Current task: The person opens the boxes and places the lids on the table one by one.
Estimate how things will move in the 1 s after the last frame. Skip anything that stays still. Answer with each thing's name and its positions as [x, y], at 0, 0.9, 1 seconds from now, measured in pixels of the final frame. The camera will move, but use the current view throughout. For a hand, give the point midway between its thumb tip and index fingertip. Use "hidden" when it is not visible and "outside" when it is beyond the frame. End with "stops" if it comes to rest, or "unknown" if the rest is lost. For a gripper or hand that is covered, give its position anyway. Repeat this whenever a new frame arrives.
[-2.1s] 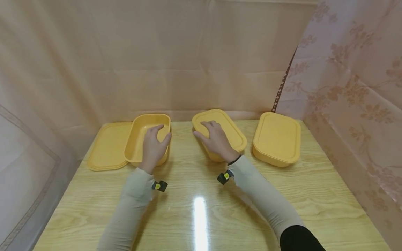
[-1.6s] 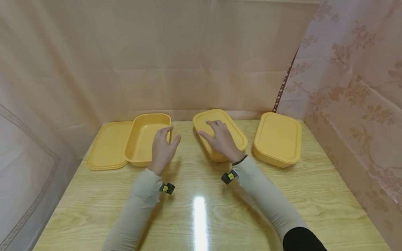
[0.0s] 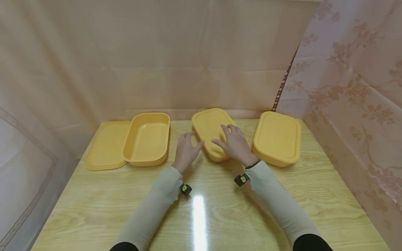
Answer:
right hand: [218, 133] [230, 130] [231, 131]

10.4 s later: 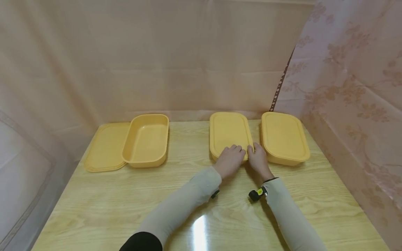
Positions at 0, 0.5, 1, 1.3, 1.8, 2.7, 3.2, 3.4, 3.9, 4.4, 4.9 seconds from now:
yellow plastic lid: [231, 135] [231, 136] [232, 135] [232, 135] [231, 135] [232, 135] [232, 132] [232, 130] [230, 127] [228, 125] [225, 123]
left hand: [242, 156] [243, 155] [241, 156] [240, 158] [241, 159] [242, 159] [243, 154] [244, 150] [239, 145] [235, 143] [231, 142]
right hand: [251, 145] [247, 145] [246, 148] [246, 151] [245, 156] [245, 158] [245, 156] [245, 155] [245, 155] [246, 156] [250, 151]

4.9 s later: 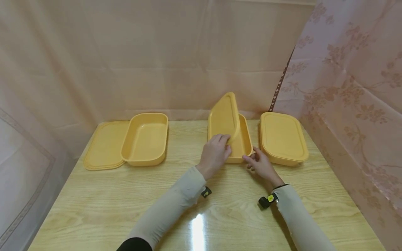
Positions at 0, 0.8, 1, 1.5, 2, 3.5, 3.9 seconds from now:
yellow plastic lid: [224, 122] [219, 120] [218, 120] [213, 121] [211, 121] [205, 127] [204, 129]
left hand: [230, 141] [223, 140] [222, 141] [216, 140] [213, 140] [208, 144] [208, 145]

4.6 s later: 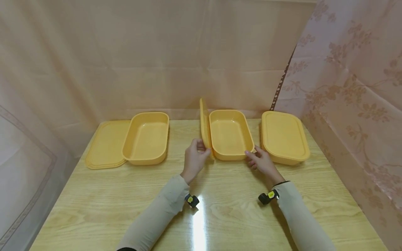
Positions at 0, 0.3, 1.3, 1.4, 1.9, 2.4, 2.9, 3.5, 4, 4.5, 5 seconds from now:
yellow plastic lid: [205, 128] [205, 128] [200, 129] [200, 129] [199, 130] [196, 131] [192, 133] [189, 134] [188, 136] stops
left hand: [208, 146] [207, 147] [200, 148] [199, 149] [197, 149] [193, 150] [187, 152] [183, 155] [184, 159] [184, 163] [183, 166]

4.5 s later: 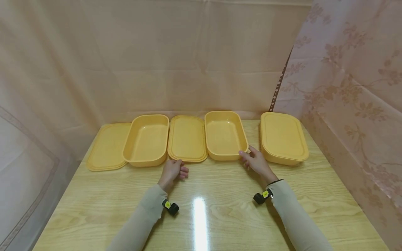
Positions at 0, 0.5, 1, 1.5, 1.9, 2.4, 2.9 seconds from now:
left hand: [184, 164] [183, 167] [185, 163] [196, 152] [204, 148] [207, 147] [208, 147]

